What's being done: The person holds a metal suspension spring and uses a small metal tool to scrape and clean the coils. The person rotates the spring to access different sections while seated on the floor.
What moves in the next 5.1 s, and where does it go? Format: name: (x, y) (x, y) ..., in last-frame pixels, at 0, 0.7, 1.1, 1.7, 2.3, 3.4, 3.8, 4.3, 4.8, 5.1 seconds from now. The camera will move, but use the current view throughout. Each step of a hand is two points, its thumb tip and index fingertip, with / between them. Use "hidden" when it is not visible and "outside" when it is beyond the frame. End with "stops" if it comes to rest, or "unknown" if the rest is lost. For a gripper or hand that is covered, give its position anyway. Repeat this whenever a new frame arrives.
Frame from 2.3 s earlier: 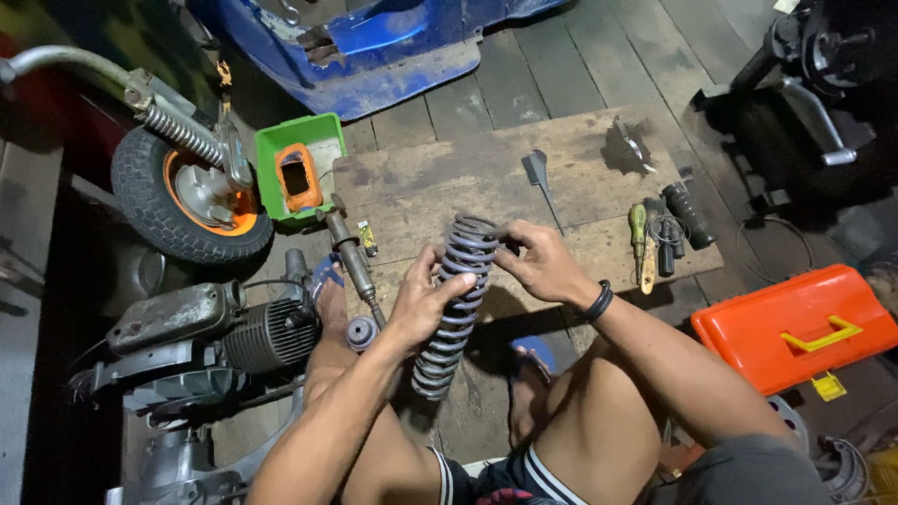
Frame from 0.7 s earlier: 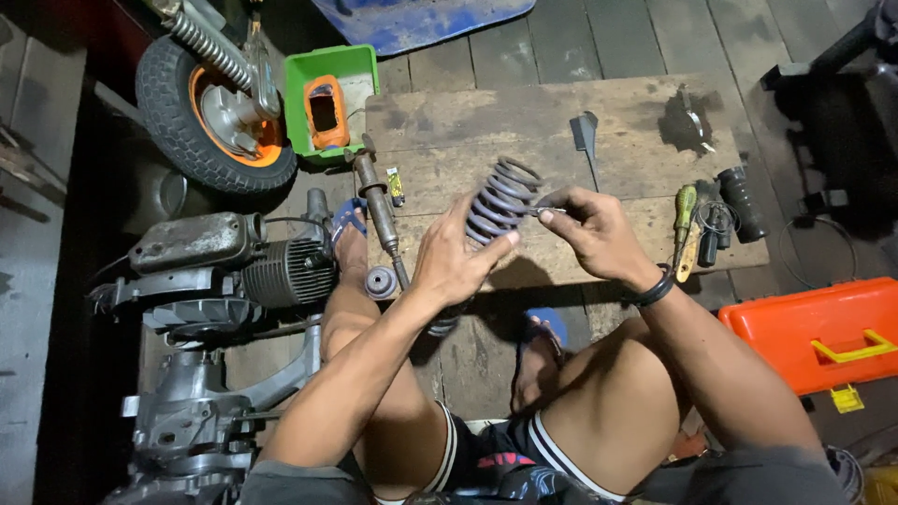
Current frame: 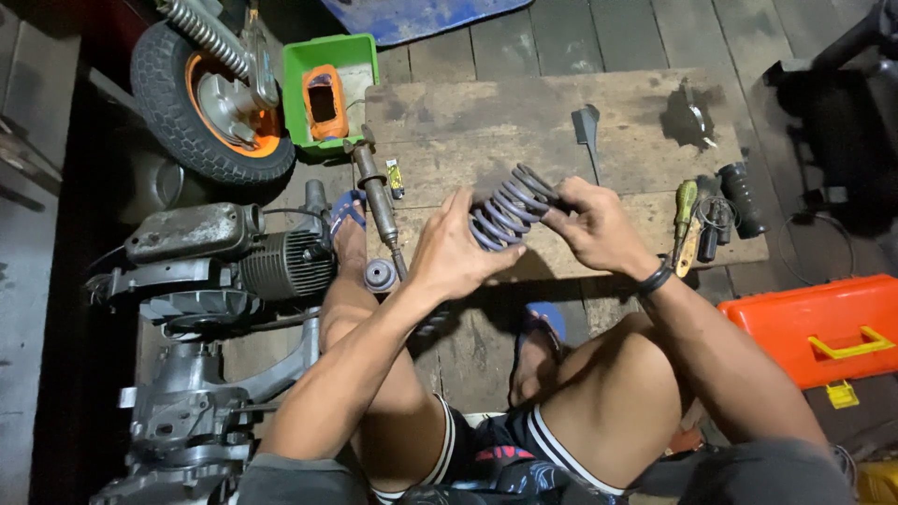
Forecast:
metal coil spring: (484, 245) (482, 241) (475, 237) (474, 234) (480, 244) (480, 257) (553, 315) (498, 250) (490, 257) (493, 257)
small metal scraping tool: (557, 205) (557, 200) (543, 213) (545, 205) (552, 205) (554, 207) (515, 198) (589, 195) (560, 209) (555, 212)
left hand: (520, 256)/(480, 213) (520, 258)/(481, 210) (509, 251)/(470, 206) (505, 250)/(469, 202) (515, 259)/(479, 212) (523, 256)/(491, 215) (586, 337)/(574, 284) (510, 251)/(499, 219) (543, 254)/(500, 198) (530, 247)/(494, 205)
right hand: (542, 212)/(550, 214) (543, 207)/(557, 212) (538, 219)/(541, 220) (534, 214)/(539, 217) (537, 204)/(550, 211) (542, 208)/(552, 219) (506, 207)/(515, 205) (589, 194)/(586, 184) (569, 211)/(563, 202) (558, 210)/(552, 202)

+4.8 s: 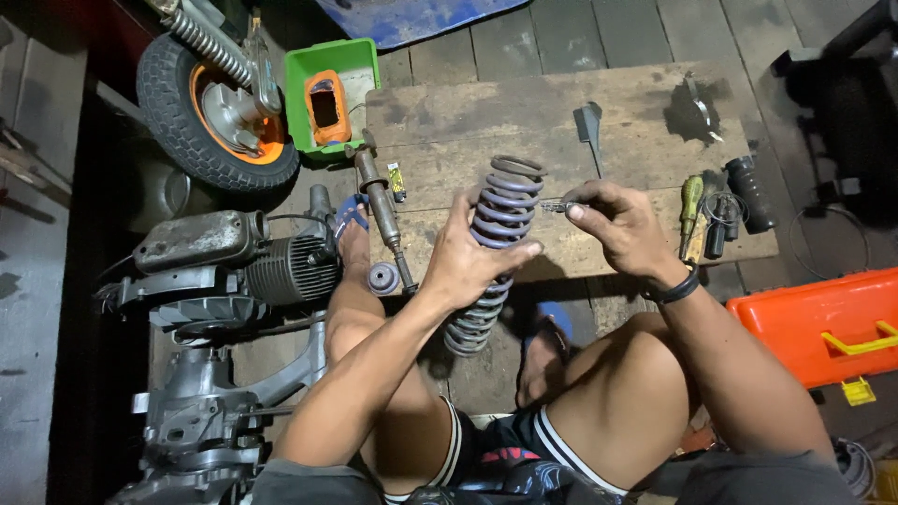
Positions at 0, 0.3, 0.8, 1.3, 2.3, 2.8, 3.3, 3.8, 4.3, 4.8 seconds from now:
metal coil spring: (491, 255) (494, 255) (491, 244) (487, 250) (491, 263) (497, 267) (485, 260) (503, 275) (498, 277) (502, 285)
left hand: (544, 252)/(501, 197) (531, 245)/(495, 203) (515, 233)/(498, 196) (535, 244)/(488, 200) (531, 259)/(500, 220) (539, 267)/(507, 223) (527, 255)/(495, 208) (537, 266)/(525, 229) (538, 277)/(534, 237) (541, 276)/(542, 256)
right hand: (570, 207)/(564, 199) (559, 207)/(553, 199) (553, 210)/(548, 200) (538, 206)/(540, 199) (564, 208)/(562, 208) (557, 205)/(560, 200) (552, 212)/(553, 206) (552, 207)/(551, 204) (559, 220)/(560, 218) (549, 218)/(550, 217)

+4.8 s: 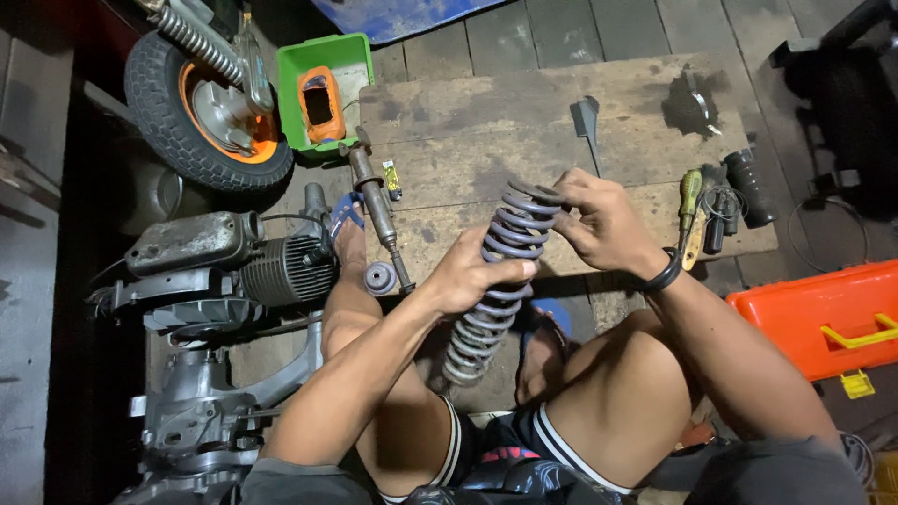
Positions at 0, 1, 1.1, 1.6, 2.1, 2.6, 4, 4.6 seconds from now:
metal coil spring: (498, 282) (490, 273) (498, 282) (516, 302) (508, 262) (497, 246) (485, 233) (479, 237)
left hand: (537, 272)/(538, 251) (531, 270)/(521, 233) (535, 283)/(531, 254) (515, 287)/(560, 272) (506, 231)/(530, 203) (540, 241)/(512, 206) (523, 243)/(495, 199) (518, 249)/(491, 194)
right hand: (545, 213)/(546, 212) (563, 224)/(562, 219) (560, 224)/(562, 223) (543, 228)/(543, 224) (563, 196)/(572, 201) (553, 198)/(554, 193) (551, 200)/(550, 198) (554, 201)/(548, 201)

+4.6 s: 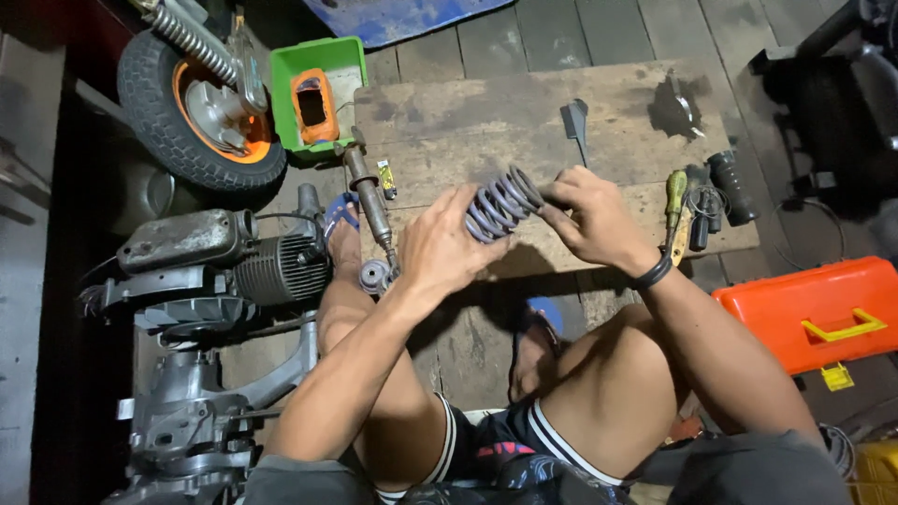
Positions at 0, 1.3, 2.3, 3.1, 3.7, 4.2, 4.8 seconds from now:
metal coil spring: (470, 238) (481, 259) (502, 280) (486, 256) (492, 245) (484, 256) (481, 254)
left hand: (508, 250)/(482, 197) (525, 250)/(513, 222) (546, 278)/(543, 250) (539, 245)/(502, 206) (509, 220)/(498, 193) (531, 243)/(511, 212) (523, 256)/(491, 212)

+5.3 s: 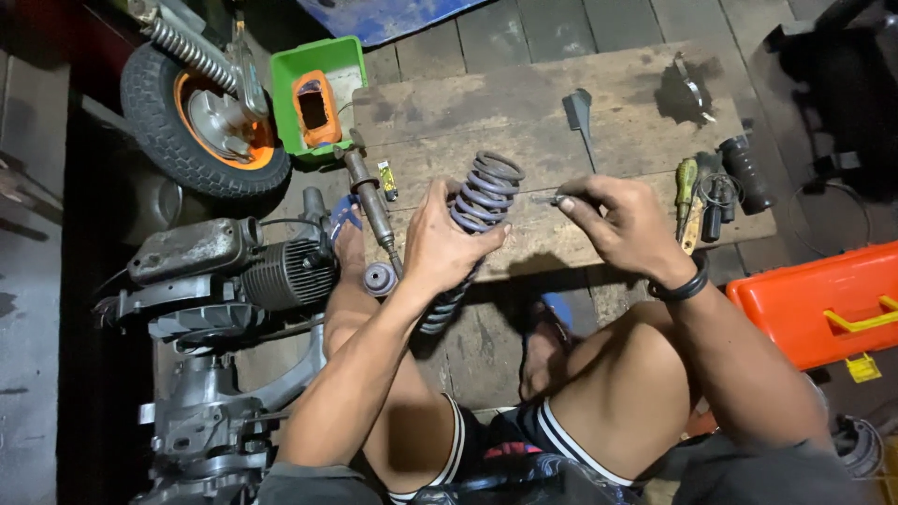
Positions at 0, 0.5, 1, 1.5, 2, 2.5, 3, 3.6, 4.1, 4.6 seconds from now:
small metal scraping tool: (556, 199) (528, 213) (534, 212) (533, 214) (535, 209) (524, 210) stops
right hand: (563, 199)/(554, 193) (532, 213)/(522, 204) (532, 216)/(522, 208) (528, 218)/(534, 217) (525, 216)/(532, 210) (521, 216)/(529, 214) (518, 213)/(520, 207) (518, 202)/(520, 201) (523, 210)/(532, 217) (526, 212)/(525, 207)

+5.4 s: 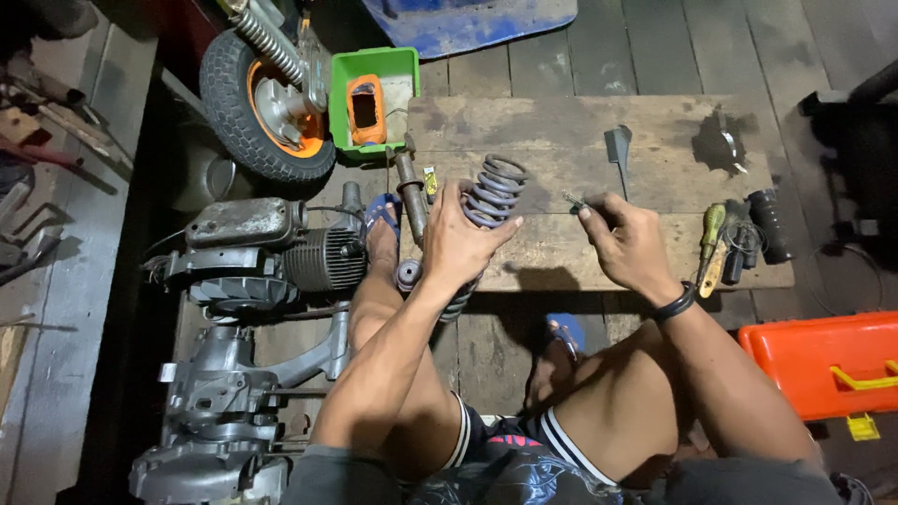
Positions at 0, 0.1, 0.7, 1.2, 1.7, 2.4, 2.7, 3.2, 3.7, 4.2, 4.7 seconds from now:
metal coil spring: (476, 236) (478, 236) (479, 227) (489, 238) (498, 245) (492, 266) (497, 273) (494, 268) (497, 271) (526, 196) (425, 162)
small metal scraping tool: (577, 205) (576, 200) (556, 207) (559, 222) (565, 222) (559, 215) (553, 209) (564, 214) (533, 194) (665, 126) (580, 148)
left hand: (517, 227)/(472, 193) (521, 227)/(476, 194) (522, 235)/(481, 198) (528, 246)/(488, 211) (528, 262)/(501, 217) (527, 262)/(528, 221) (520, 235)/(524, 224) (528, 254)/(521, 221) (539, 262)/(528, 248) (539, 262)/(546, 265) (433, 150)/(428, 146)
right hand: (583, 209)/(584, 220) (580, 209)/(576, 212) (566, 208)/(562, 216) (570, 220)/(554, 221) (562, 224)/(554, 225) (551, 216)/(549, 216) (556, 212)/(547, 207) (575, 222)/(569, 236) (532, 190)/(521, 193) (673, 136)/(650, 132) (582, 152)/(573, 156)

